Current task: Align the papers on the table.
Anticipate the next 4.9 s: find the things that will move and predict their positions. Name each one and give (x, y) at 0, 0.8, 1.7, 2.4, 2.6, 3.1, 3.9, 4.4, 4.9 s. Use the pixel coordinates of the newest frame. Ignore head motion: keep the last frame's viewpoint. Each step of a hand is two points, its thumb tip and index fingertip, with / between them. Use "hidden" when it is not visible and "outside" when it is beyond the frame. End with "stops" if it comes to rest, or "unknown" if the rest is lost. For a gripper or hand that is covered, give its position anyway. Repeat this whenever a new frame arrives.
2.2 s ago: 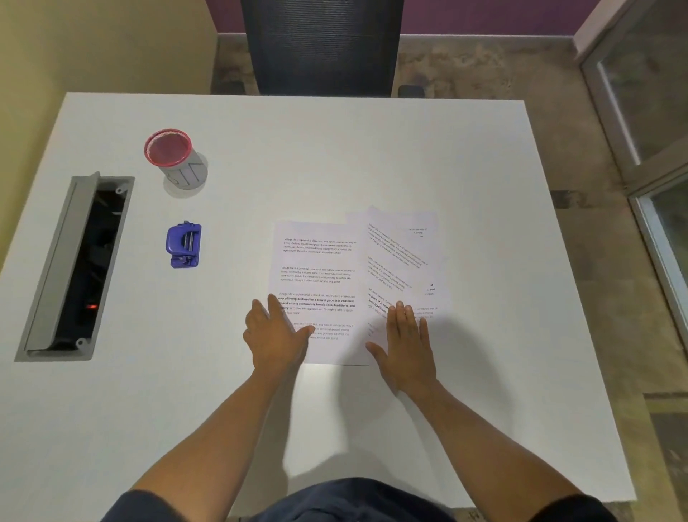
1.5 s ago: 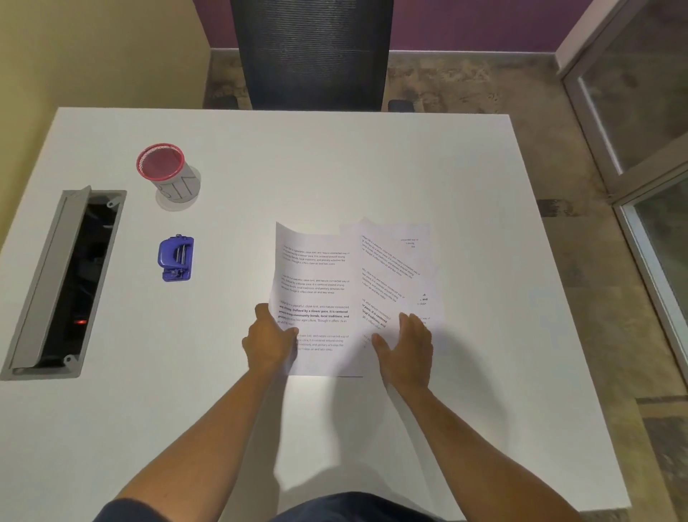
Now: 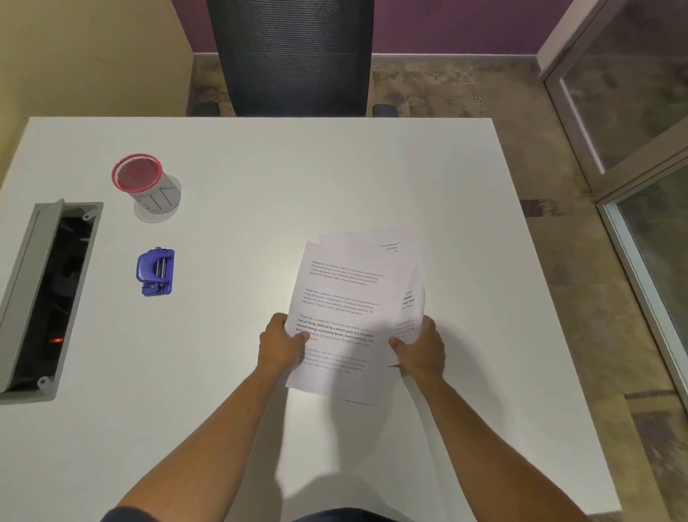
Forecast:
stack of printed white papers: (353, 316) (346, 324) (343, 343) (351, 285) (354, 284) (350, 300) (347, 279) (349, 286) (349, 316)
left hand: (305, 334)/(293, 329) (299, 340)/(299, 336) (307, 318)/(304, 305) (305, 287)/(292, 258) (304, 280)/(287, 253) (308, 296)/(287, 274) (303, 294)/(295, 273) (290, 320)/(279, 289) (283, 322)/(274, 297)
right hand: (391, 337)/(417, 323) (403, 333)/(404, 343) (391, 349)/(386, 330) (408, 311)/(415, 296) (407, 303)/(414, 280) (393, 308)/(399, 284) (404, 338)/(435, 308) (415, 329)/(416, 309) (422, 319)/(419, 302)

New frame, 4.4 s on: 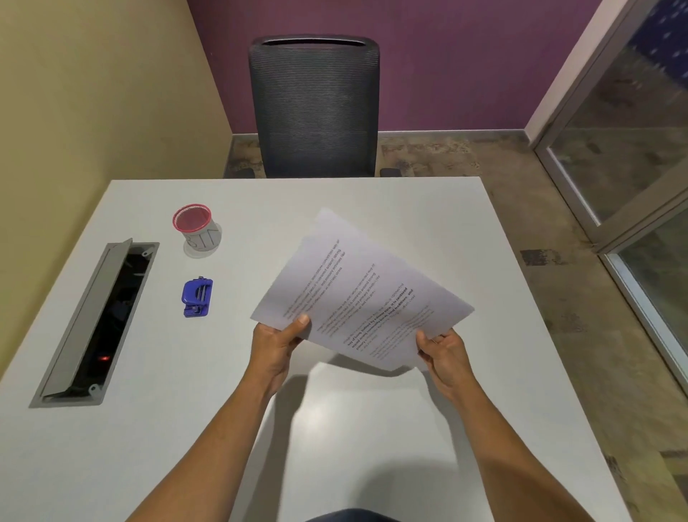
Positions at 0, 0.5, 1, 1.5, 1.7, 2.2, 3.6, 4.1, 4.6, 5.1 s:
stack of printed white papers: (358, 298) (358, 327) (355, 317) (355, 310) (357, 316) (364, 313) (356, 299) (357, 303) (350, 303) (350, 299)
left hand: (310, 320)/(302, 297) (304, 327)/(297, 308) (305, 331)/(293, 317) (305, 327)/(296, 310) (302, 329)/(296, 314) (307, 311)/(307, 302) (317, 300)/(312, 281) (314, 304)/(311, 287) (313, 307)/(308, 295) (314, 301)/(315, 292)
right hand: (412, 330)/(415, 320) (420, 329)/(417, 315) (410, 332)/(413, 317) (407, 330)/(410, 314) (411, 335)/(415, 319) (423, 331)/(444, 318) (392, 300)/(393, 282) (394, 308)/(393, 295) (393, 307)/(389, 291) (400, 329)/(428, 311)

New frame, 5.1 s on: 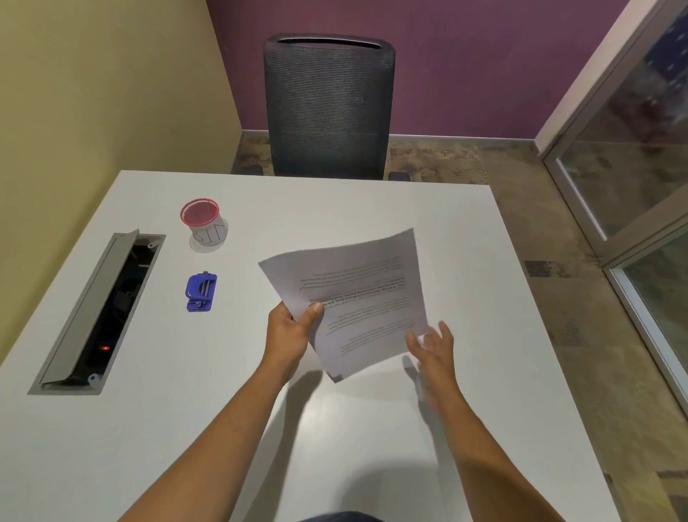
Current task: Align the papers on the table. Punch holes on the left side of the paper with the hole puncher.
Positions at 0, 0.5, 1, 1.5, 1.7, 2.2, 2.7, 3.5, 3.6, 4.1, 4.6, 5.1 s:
stack of printed white papers: (356, 302) (359, 299) (359, 312) (355, 327) (355, 313) (358, 316) (378, 301) (358, 314) (358, 317) (349, 325) (339, 328) (346, 328)
left hand: (320, 303)/(321, 294) (315, 319)/(310, 304) (297, 314)/(294, 300) (299, 323)/(294, 313) (299, 318)/(293, 307) (301, 314)/(300, 305) (315, 327)/(311, 310) (320, 317)/(315, 298) (320, 322)/(317, 309) (311, 310)/(309, 292) (305, 311)/(301, 300) (225, 283)/(217, 279)
right hand: (405, 335)/(433, 319) (416, 338)/(419, 323) (421, 327)/(424, 313) (415, 333)/(415, 321) (416, 327)/(421, 316) (416, 333)/(439, 314) (412, 319)/(411, 304) (394, 315)/(398, 300) (392, 324)/(396, 307) (386, 315)/(385, 301) (366, 326)/(370, 316) (373, 326)/(375, 314)

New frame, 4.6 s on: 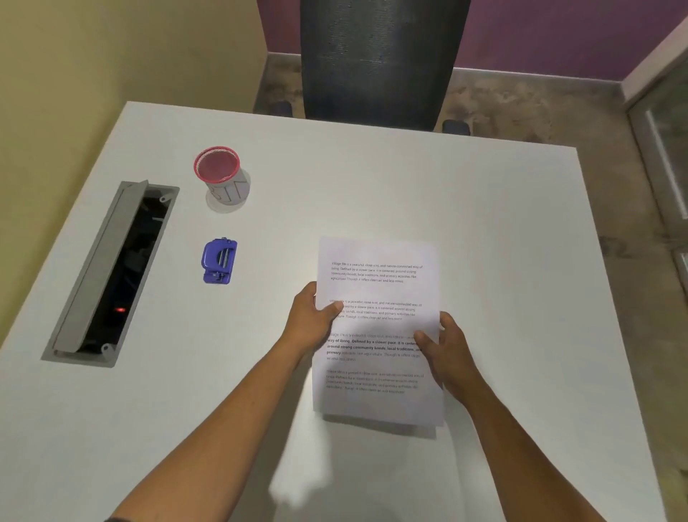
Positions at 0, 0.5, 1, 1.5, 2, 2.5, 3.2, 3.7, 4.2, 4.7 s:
stack of printed white papers: (378, 327) (385, 322) (394, 319) (402, 328) (425, 344) (423, 344) (414, 338) (404, 329) stops
blue hole puncher: (219, 260) (219, 260) (224, 260) (260, 279) (341, 312) (349, 320) stops
left hand: (340, 303)/(335, 287) (247, 257)/(237, 251) (227, 266)/(211, 252) (261, 278)/(253, 269) (336, 312)/(337, 308) (348, 319)/(344, 317) (348, 321)/(344, 317) (349, 321)/(346, 317) (349, 320)/(345, 316) (338, 283)/(332, 303)
right hand: (411, 330)/(417, 314) (417, 325)/(421, 309) (425, 325)/(428, 308) (433, 331)/(437, 317) (458, 351)/(459, 336) (456, 348)/(457, 331) (447, 340)/(450, 326) (436, 331)/(439, 319) stops

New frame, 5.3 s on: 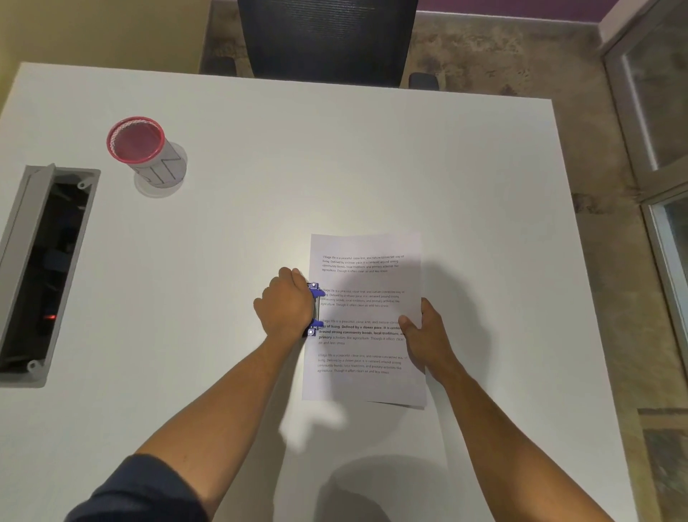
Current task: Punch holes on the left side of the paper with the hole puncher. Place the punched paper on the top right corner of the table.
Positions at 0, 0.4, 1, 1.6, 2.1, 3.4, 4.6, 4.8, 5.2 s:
stack of printed white papers: (364, 316) (365, 316) (366, 315) (365, 318) (366, 323) (398, 331) (519, 212) (517, 192) (516, 164)
blue hole puncher: (312, 309) (311, 309) (310, 309) (313, 309) (308, 308) (285, 301) stops
left hand: (291, 271)/(293, 288) (291, 274)/(291, 281) (290, 271)/(279, 249) (302, 267)/(290, 256) (307, 301)/(302, 298) (330, 298)/(316, 279) (485, 210)/(478, 195) (487, 188)/(475, 174) (490, 164)/(478, 149)
right hand: (403, 315)/(403, 300) (402, 315)/(403, 299) (401, 314)/(403, 297) (402, 314)/(403, 301) (404, 323)/(403, 308) (439, 336)/(438, 319) (559, 226)/(563, 208) (556, 202)/(560, 188) (557, 172)/(562, 161)

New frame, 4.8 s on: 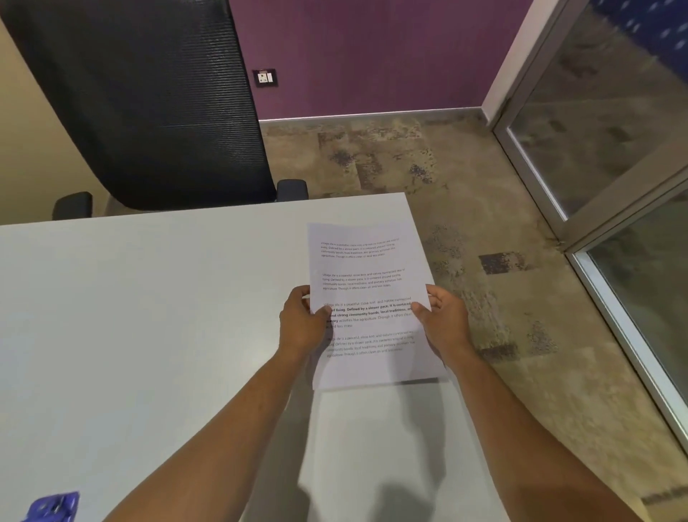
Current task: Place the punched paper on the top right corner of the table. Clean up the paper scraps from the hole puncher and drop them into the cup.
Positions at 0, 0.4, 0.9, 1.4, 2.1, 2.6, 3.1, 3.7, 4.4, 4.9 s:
stack of printed white papers: (372, 301) (371, 266) (368, 258) stops
left hand: (328, 306)/(316, 290) (335, 274)/(323, 259) (337, 264)/(322, 250) (337, 261)/(318, 248) (276, 345)/(262, 331) outside/(132, 491) outside outside outside outside
right hand: (414, 307)/(416, 289) (414, 270)/(419, 256) (411, 263)/(418, 248) (422, 259)/(422, 255) (345, 351)/(367, 321) outside/(263, 468) outside outside outside outside

